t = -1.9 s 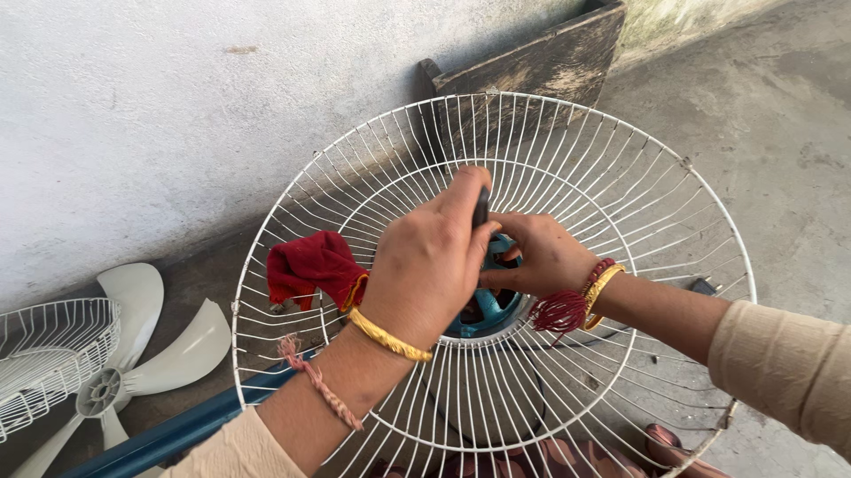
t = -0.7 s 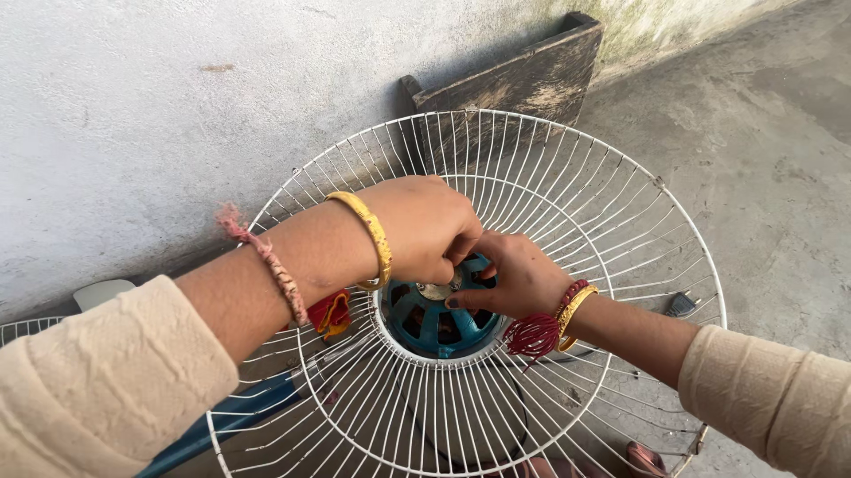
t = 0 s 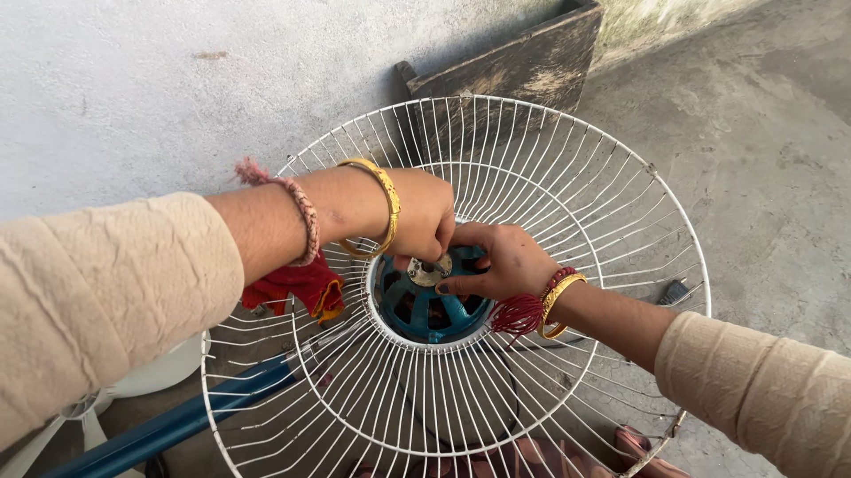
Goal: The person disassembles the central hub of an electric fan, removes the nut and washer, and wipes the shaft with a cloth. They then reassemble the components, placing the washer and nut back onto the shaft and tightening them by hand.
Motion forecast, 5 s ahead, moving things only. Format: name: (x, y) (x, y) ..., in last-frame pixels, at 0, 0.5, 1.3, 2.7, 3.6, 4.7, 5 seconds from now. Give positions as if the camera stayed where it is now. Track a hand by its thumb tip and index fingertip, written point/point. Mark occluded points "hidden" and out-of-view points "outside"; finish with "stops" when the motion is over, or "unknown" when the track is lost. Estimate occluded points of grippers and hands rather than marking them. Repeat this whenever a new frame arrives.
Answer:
left hand: (432, 254)/(427, 264) (419, 267)/(421, 267) (405, 267)/(426, 265) (429, 272)/(435, 269) (416, 273)/(411, 270) (407, 274)/(433, 266) (416, 279)/(436, 268)

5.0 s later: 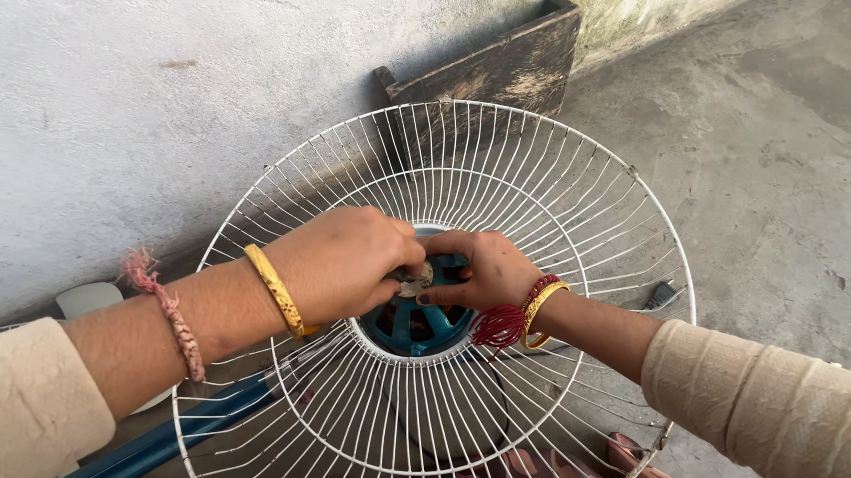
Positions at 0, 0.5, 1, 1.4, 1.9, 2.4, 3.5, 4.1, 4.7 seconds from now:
left hand: (398, 292)/(419, 279) (387, 289)/(410, 287) (401, 291)/(404, 289) (410, 281)/(400, 274) (414, 284)/(405, 277) (402, 291)/(404, 288) (257, 297)/(275, 274) (137, 314)/(147, 297) (211, 344)/(229, 328)
right hand: (424, 304)/(418, 255) (425, 303)/(419, 254) (424, 303)/(419, 260) (426, 306)/(428, 262) (427, 307)/(429, 266) (435, 297)/(433, 263) (305, 314)/(296, 296) (194, 326)/(191, 302) (280, 337)/(275, 321)

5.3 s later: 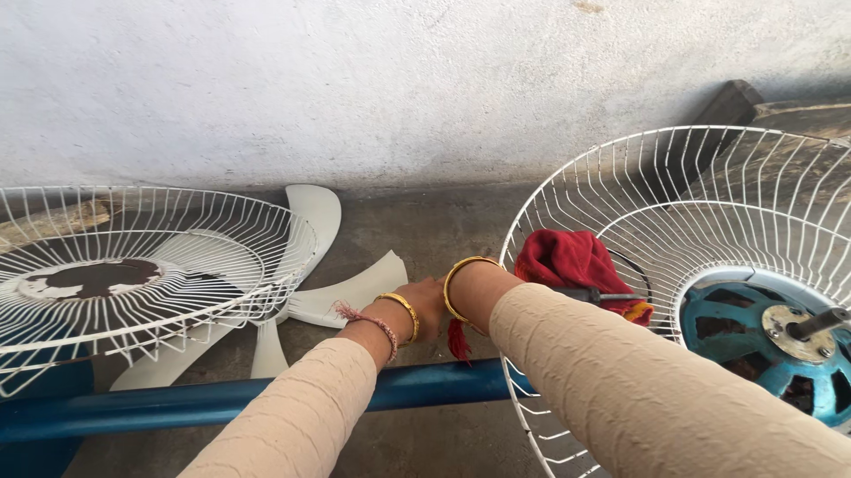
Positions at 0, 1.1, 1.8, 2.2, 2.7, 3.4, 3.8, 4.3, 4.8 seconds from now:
red and yellow cloth: (572, 266) (572, 266) (572, 266) (572, 266) (572, 266) (572, 266) (572, 266) (623, 318) (604, 307)
small silver metal nut: hidden hidden hidden hidden (830, 320) (787, 284) (737, 268) (633, 295) (604, 292)
left hand: (430, 327)/(458, 294) (384, 268)/(390, 270) (505, 219)/(511, 218) (784, 308)/(784, 303) (806, 319)/(807, 297) (777, 283)/(778, 261) (714, 265)/(705, 257) (599, 301)/(601, 295) (562, 278)/(569, 262)
right hand: (499, 342)/(486, 324) (437, 297)/(418, 280) (565, 248)/(528, 235) outside/(820, 319) outside (810, 301)/(827, 256) (746, 295)/(743, 258) (639, 306)/(625, 284) (614, 305)/(593, 279)

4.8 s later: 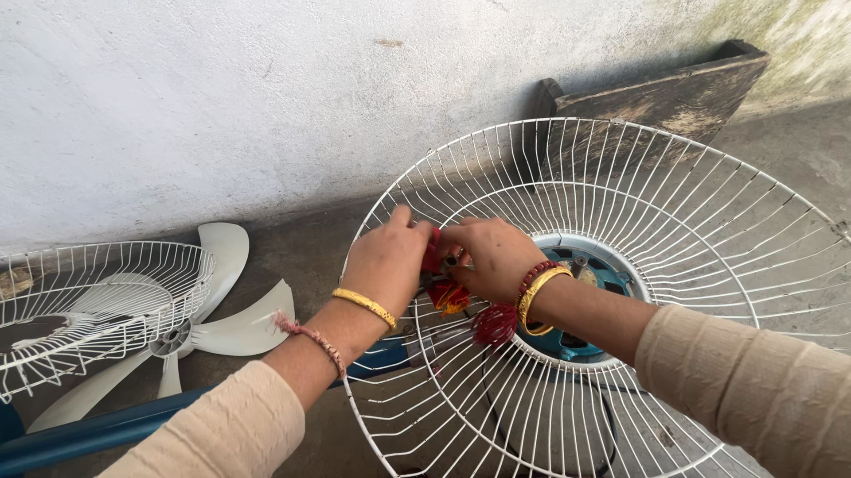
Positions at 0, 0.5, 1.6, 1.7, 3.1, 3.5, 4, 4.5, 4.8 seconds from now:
red and yellow cloth: (437, 272) (439, 253) (437, 263) (438, 262) (485, 251) (515, 231) (506, 244) (500, 232) (515, 223)
small silver metal nut: (449, 262) (444, 228) (453, 236) (452, 234) (519, 238) (532, 210) (504, 216) (522, 211) (512, 187)
left hand: (415, 255)/(420, 241) (431, 225)/(428, 214) (446, 239)/(429, 215) (443, 240)/(430, 216) (461, 205)/(465, 185) (514, 260)/(516, 227) (484, 220)/(494, 212) (476, 198)/(477, 191) (512, 193)/(482, 165)
right hand: (457, 271)/(441, 252) (447, 237)/(452, 221) (457, 246)/(457, 228) (459, 246)/(454, 226) (522, 257)/(516, 235) (531, 223)/(525, 218) (508, 234)/(509, 205) (518, 230)/(526, 204) (510, 206)/(522, 187)

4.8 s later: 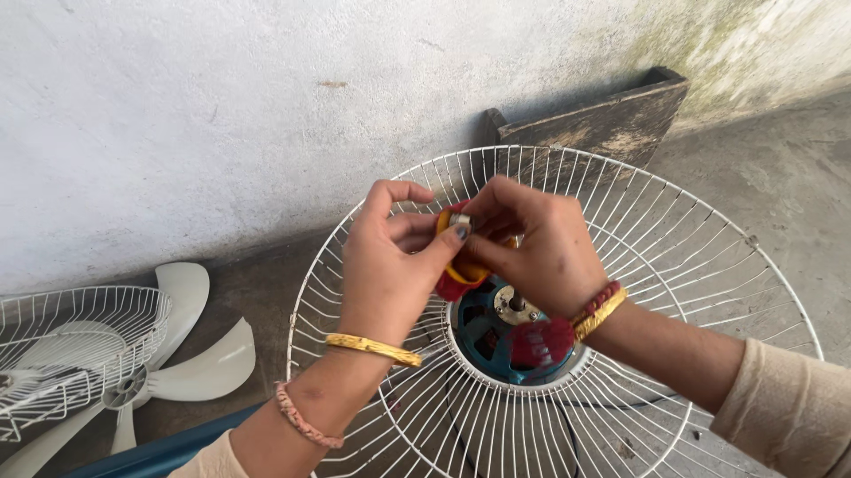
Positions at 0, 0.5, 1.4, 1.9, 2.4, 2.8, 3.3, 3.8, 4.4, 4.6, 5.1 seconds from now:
red and yellow cloth: (459, 259) (485, 269) (476, 301) (476, 294) (469, 290) (470, 290) (469, 290) (433, 190) (467, 250) (458, 259) (471, 275)
small silver metal nut: (460, 222) (482, 208) (484, 224) (484, 233) (476, 240) (480, 233) (477, 229) (516, 173) (460, 230) (441, 250) (470, 236)
left hand: (459, 227)/(430, 202) (478, 211)/(457, 209) (475, 262)/(490, 236) (475, 248)/(460, 236) (462, 255)/(462, 229) (463, 244)/(466, 237) (464, 242)/(461, 223) (376, 159)/(387, 149) (435, 198)/(452, 191) (419, 207)/(430, 196) (462, 237)/(465, 215)
right hand: (459, 240)/(470, 221) (483, 225)/(481, 224) (500, 254)/(485, 253) (496, 245)/(483, 233) (494, 249)/(477, 244) (501, 244)/(486, 229) (491, 240)/(475, 221) (505, 190)/(503, 174) (452, 246)/(444, 210) (445, 270)/(437, 239) (490, 254)/(487, 224)

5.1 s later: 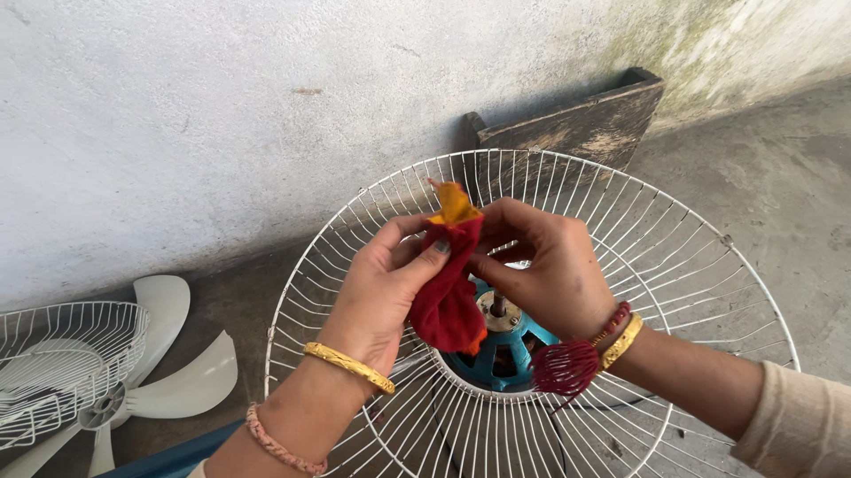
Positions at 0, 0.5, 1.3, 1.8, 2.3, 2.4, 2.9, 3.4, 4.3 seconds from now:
red and yellow cloth: (449, 281) (442, 289) (457, 235) (419, 248) (412, 215) (426, 236) (437, 257) (440, 269) (435, 272)
small silver metal nut: (446, 243) (474, 228) (455, 201) (443, 182) hidden hidden hidden hidden hidden
left hand: (439, 244)/(443, 221) (431, 237)/(446, 217) (434, 268)/(448, 217) (416, 156)/(443, 161) (405, 180)/(421, 183) (421, 229)/(431, 207) (437, 253)/(439, 226) (444, 267)/(448, 235) (441, 259)/(438, 237)
right hand: (467, 260)/(463, 229) (485, 251)/(476, 226) (483, 245)/(452, 241) (464, 173)/(444, 193) (436, 190)/(420, 202) (456, 236)/(432, 208) (456, 247)/(444, 225) (468, 274)/(457, 245) (457, 281)/(444, 233)

